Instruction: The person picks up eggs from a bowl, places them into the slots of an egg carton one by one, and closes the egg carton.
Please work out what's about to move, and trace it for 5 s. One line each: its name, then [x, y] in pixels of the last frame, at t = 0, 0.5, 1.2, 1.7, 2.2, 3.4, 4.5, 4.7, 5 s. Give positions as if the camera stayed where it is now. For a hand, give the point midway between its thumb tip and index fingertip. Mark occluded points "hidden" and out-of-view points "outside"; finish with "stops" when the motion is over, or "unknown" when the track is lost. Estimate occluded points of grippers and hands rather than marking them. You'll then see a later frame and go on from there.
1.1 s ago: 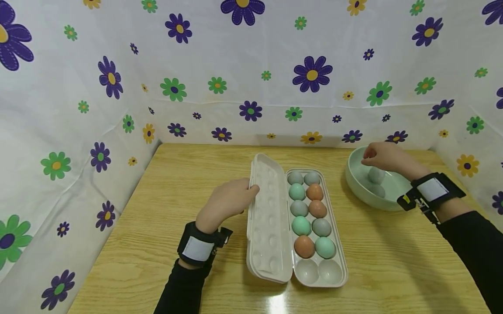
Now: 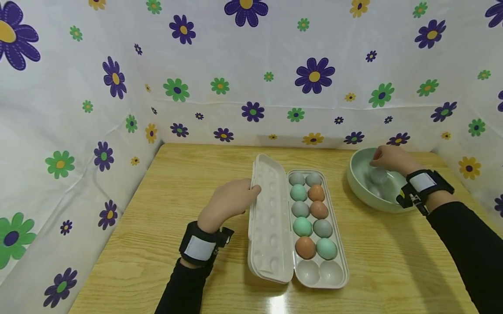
right hand: [358, 162] [357, 173] [358, 173] [357, 173] [357, 174] [360, 172] stops

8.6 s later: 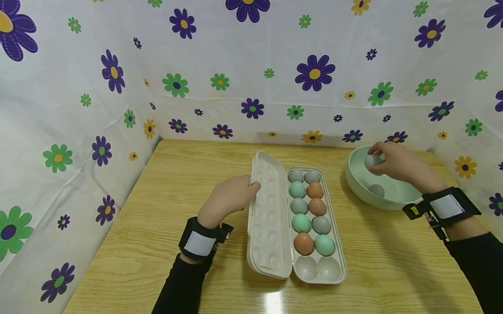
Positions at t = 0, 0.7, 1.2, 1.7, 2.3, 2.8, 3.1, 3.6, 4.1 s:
grey egg: [373, 163] [373, 163] [372, 163] [369, 163] [368, 164] [368, 166] [366, 165] [365, 167] [362, 170]
right hand: [354, 162] [353, 162] [352, 163] [350, 163] [349, 163] [348, 165] [347, 166] [345, 168] [342, 170]

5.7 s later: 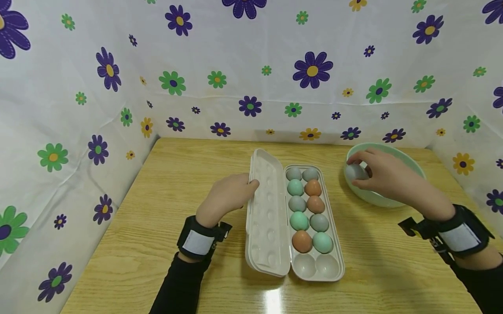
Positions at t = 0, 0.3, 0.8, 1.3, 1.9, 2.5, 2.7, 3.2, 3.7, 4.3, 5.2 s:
grey egg: [354, 174] [354, 175] [352, 178] [349, 181] [344, 188] [341, 193] [339, 195] [336, 199] [336, 200] [333, 208] [324, 223]
right hand: [337, 174] [336, 175] [334, 178] [330, 181] [326, 188] [323, 193] [321, 194] [318, 198] [319, 200] [316, 206] [306, 222]

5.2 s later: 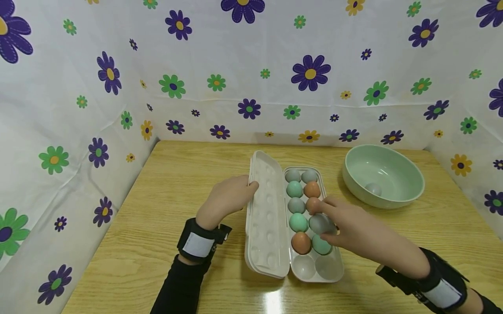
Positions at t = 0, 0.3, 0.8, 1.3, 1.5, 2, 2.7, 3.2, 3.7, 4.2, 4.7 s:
grey egg: [322, 224] [317, 233] [310, 245] [306, 254] [305, 255] [304, 262] [304, 266] stops
right hand: [305, 223] [300, 232] [294, 243] [292, 250] [291, 252] [290, 257] [291, 262] [289, 262] [290, 254] [301, 220] [318, 192]

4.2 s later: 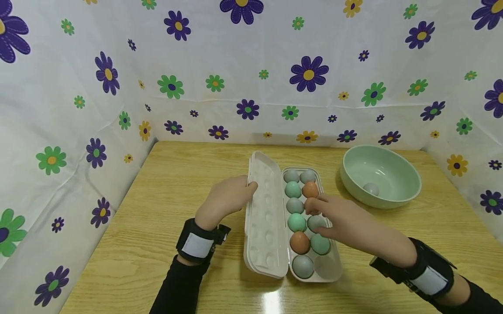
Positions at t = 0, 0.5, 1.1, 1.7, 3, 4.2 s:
right hand: [300, 220] [316, 192] [338, 175] [349, 177] [354, 184] [353, 181]

